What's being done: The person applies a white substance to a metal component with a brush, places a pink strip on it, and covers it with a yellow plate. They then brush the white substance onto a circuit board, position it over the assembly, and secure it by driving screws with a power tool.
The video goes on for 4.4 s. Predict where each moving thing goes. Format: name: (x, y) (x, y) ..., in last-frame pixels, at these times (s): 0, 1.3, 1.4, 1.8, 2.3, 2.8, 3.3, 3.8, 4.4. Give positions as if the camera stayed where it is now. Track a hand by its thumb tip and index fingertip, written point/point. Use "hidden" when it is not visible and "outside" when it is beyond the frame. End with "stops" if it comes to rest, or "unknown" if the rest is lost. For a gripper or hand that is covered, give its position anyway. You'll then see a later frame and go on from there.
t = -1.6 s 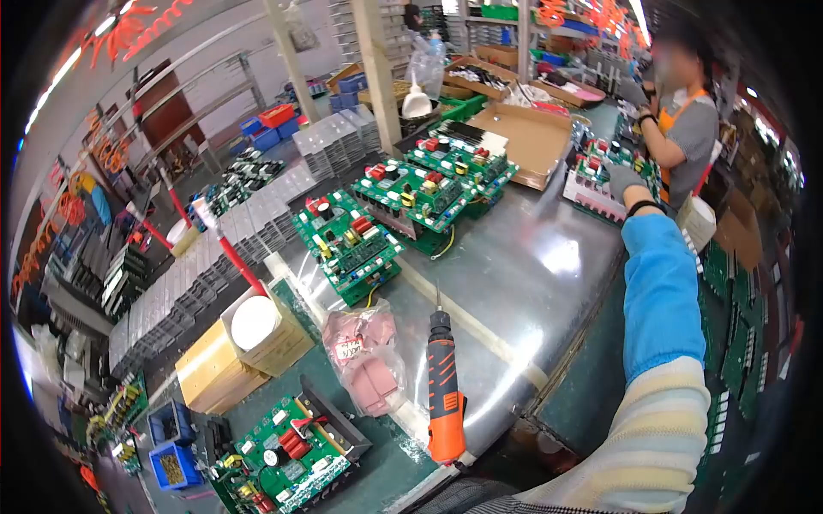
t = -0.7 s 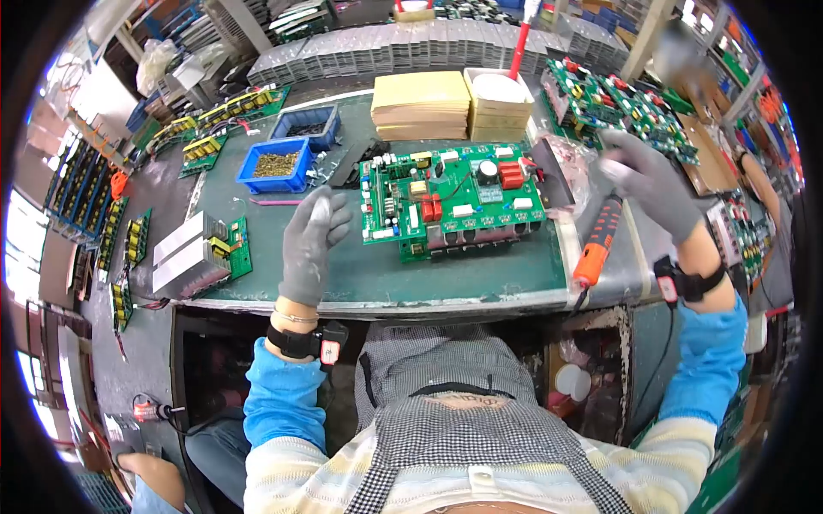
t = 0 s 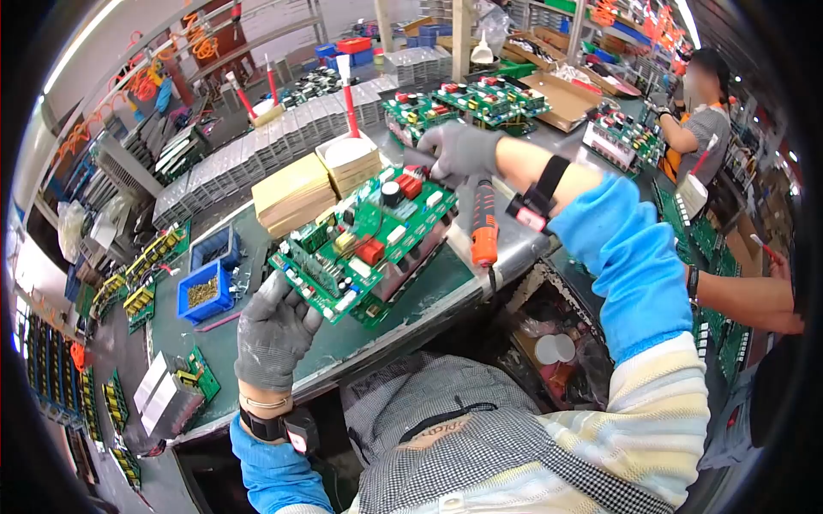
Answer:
green circuit board assembly with red capacitors: (366, 240) (560, 174) (566, 171) (587, 158) (592, 148) (600, 141) stops
left hand: (270, 277)/(296, 255) (451, 210)/(463, 208) (375, 235)/(389, 224) (255, 344)/(261, 325) (255, 347)/(263, 327) (259, 350)/(263, 327) (193, 386)/(195, 356) (121, 413)/(124, 412) (130, 403)/(142, 393)
right hand: (439, 176)/(419, 154) (542, 189)/(541, 166) (552, 189)/(545, 165) (598, 172)/(584, 158) (622, 168)/(609, 165) (614, 137)/(610, 131) (280, 219)/(266, 210) (154, 355)/(165, 364) (146, 319)/(162, 344)

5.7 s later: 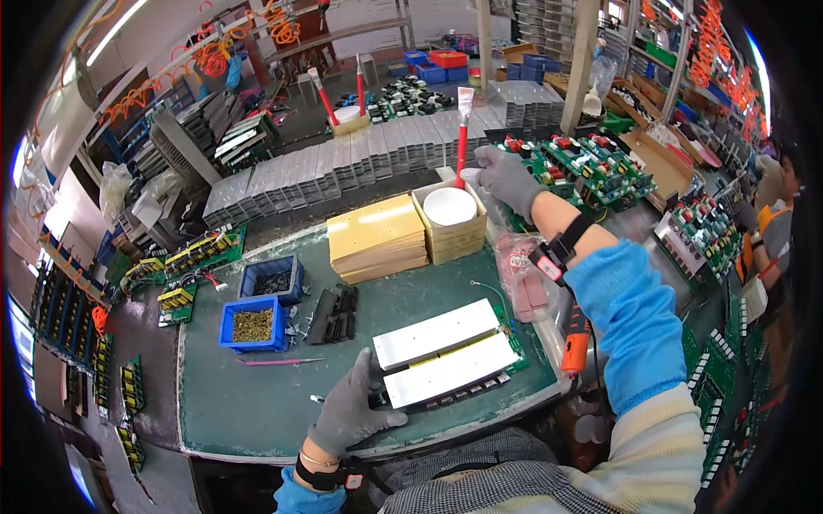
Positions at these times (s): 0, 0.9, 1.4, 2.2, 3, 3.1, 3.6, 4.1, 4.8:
circuit board with two aluminum heat sinks: (445, 356) (446, 360) (446, 362) (445, 354) (438, 336) (439, 337) (441, 334) (437, 325) (436, 319)
red-handled brush: (462, 144) (462, 144) (452, 145) (534, 144) (482, 147) (487, 138) (487, 147) (489, 199) (464, 259)
left hand: (405, 420)/(370, 351) (404, 414)/(377, 352) (410, 413)/(383, 344) (416, 417)/(380, 348) (387, 369)/(396, 367) (389, 369)/(396, 367) (387, 370)/(398, 371) stops
right hand: (466, 175)/(476, 158) (467, 147)/(472, 161) (471, 175)/(447, 160) (488, 160)/(486, 165) (449, 176)/(459, 178) (450, 169)/(464, 175) (454, 175)/(462, 169) (459, 207)/(457, 194) (397, 301)/(420, 273)

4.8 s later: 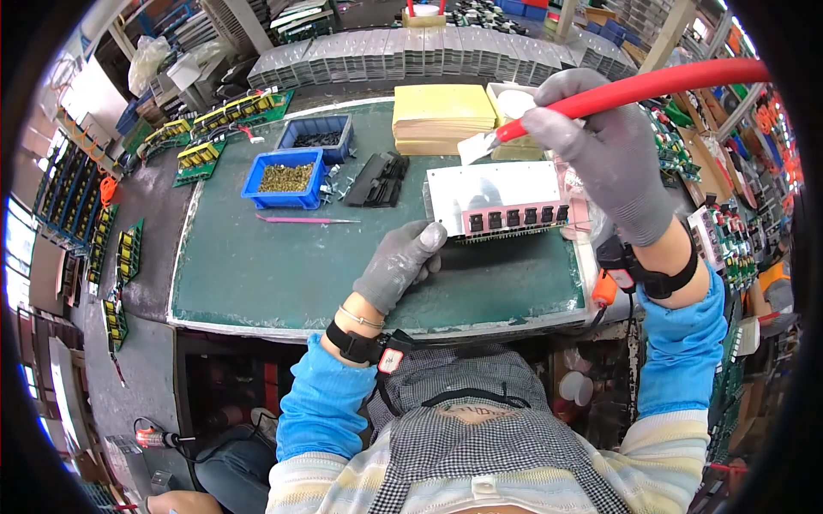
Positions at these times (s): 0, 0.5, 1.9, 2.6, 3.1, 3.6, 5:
circuit board with two aluminum heat sinks: (498, 199) (493, 201) (500, 200) (488, 203) (497, 200) (500, 201) (499, 255)
red-handled brush: (598, 100) (560, 108) (650, 135) (590, 133) (629, 128) (633, 140) (582, 91)
left hand: (442, 224)/(444, 239) (445, 225)/(443, 240) (444, 224)/(443, 243) (445, 226)/(443, 241) (442, 223)/(443, 246) (444, 224)/(445, 242) (443, 306)/(427, 224)
right hand: (528, 117)/(543, 109) (473, 153)/(499, 140) (584, 145)/(596, 141) (500, 159)/(517, 153) (554, 143)/(566, 141) (564, 153)/(576, 149) (545, 98)/(547, 91)

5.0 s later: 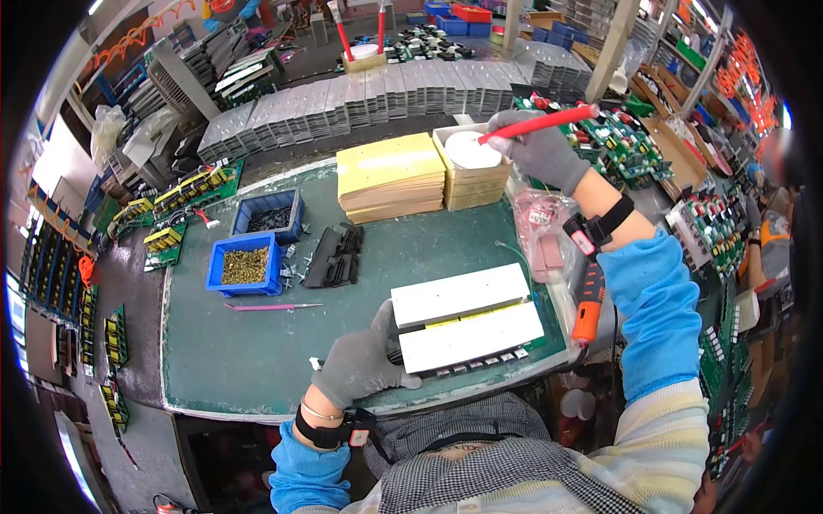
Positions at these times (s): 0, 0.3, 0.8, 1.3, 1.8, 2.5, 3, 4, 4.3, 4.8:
circuit board with two aluminum heat sinks: (465, 321) (467, 323) (467, 324) (486, 362) (486, 366) (487, 366) (487, 367) (481, 365) stops
red-handled brush: (534, 125) (518, 181) (544, 214) (543, 239) (472, 269) (523, 261) (495, 264) (560, 247) (568, 247) (608, 239)
left hand: (416, 382)/(388, 300) (413, 384)/(388, 299) (417, 383)/(399, 299) (410, 382)/(394, 327) (404, 379)/(394, 330) (411, 385)/(395, 333) (411, 385)/(395, 334) (416, 390)/(391, 335) stops
right hand: (494, 142)/(496, 132) (491, 162)/(487, 152) (525, 193)/(513, 179) (524, 252)/(514, 245) (430, 299)/(451, 301) (499, 294)/(512, 286) (459, 297)/(474, 294) (547, 282)/(556, 276) (546, 278)/(552, 285) (596, 249)/(589, 258)

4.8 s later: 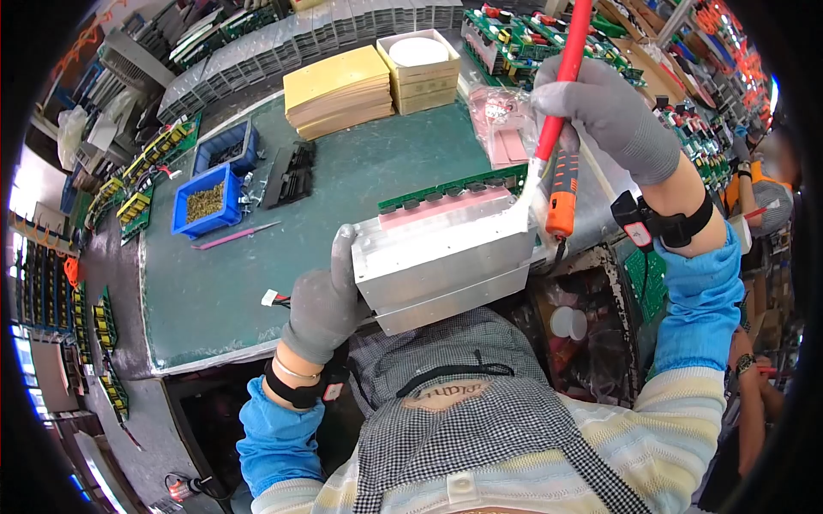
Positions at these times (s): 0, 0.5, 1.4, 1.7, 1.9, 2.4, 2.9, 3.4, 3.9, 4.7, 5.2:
circuit board with two aluminum heat sinks: (444, 257) (442, 255) (446, 249) (417, 231) (409, 221) (408, 220) (413, 221) (415, 223) (412, 224) (408, 230) (408, 230)
red-handled brush: (559, 100) (560, 102) (551, 68) (545, 17) outside (447, 13) (451, 29) stops
pink strip: hidden hidden hidden hidden hidden hidden hidden hidden (509, 150) (458, 332) (440, 328)
left hand: (378, 294)/(336, 226) (385, 297)/(337, 223) (396, 305)/(354, 222) (380, 299)/(347, 217) (378, 303)/(348, 224) (376, 299)/(351, 232) (382, 301)/(354, 231) (383, 303)/(352, 228) (377, 301)/(349, 227) (446, 360)/(427, 229) (386, 347)/(384, 318)
right hand: (540, 96)/(538, 115) (540, 108)/(540, 120) (576, 57)/(561, 57) outside outside (463, 30)/(456, 33) (527, 158)/(519, 141) (527, 155)/(507, 143) (525, 153)/(504, 142) (502, 308)/(468, 292) (494, 321)/(498, 307)

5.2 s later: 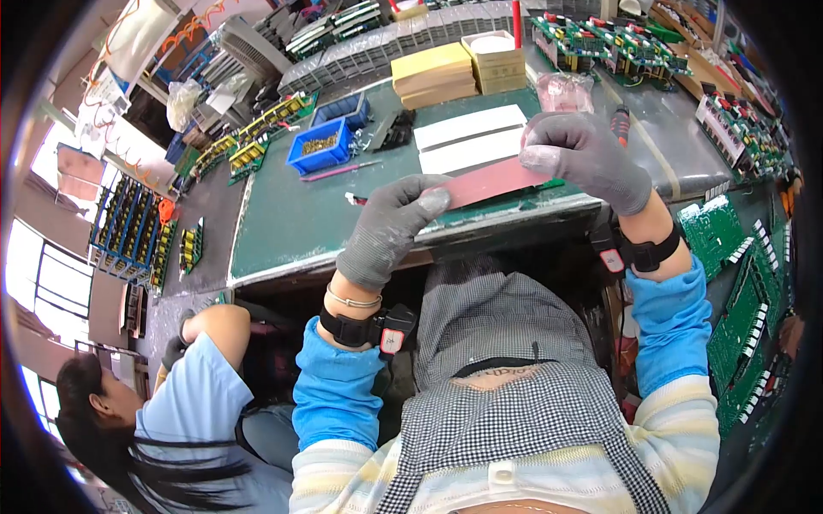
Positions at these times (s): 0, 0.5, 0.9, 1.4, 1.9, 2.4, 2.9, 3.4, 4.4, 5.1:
pink strip: (489, 181) (497, 197) (503, 203) (516, 197) (511, 192) (488, 182) (488, 172) (485, 171) (482, 166) (492, 164)
left hand: (445, 194)/(449, 189) (452, 206)/(457, 207) (439, 202)/(456, 211) (509, 225)/(478, 169) (488, 219)/(484, 218) (451, 198)/(441, 196) (452, 181)/(440, 185) (453, 179)/(430, 185) (445, 177)/(421, 183) (446, 177)/(420, 182)
right hand: (523, 157)/(534, 168) (533, 199)/(540, 182) (542, 205)/(547, 185) (526, 190)/(539, 178) (536, 171)/(547, 161) (525, 177)/(538, 171) (520, 163)/(539, 167) (521, 158)/(551, 159) (515, 156)/(550, 148) (553, 134)/(580, 111)

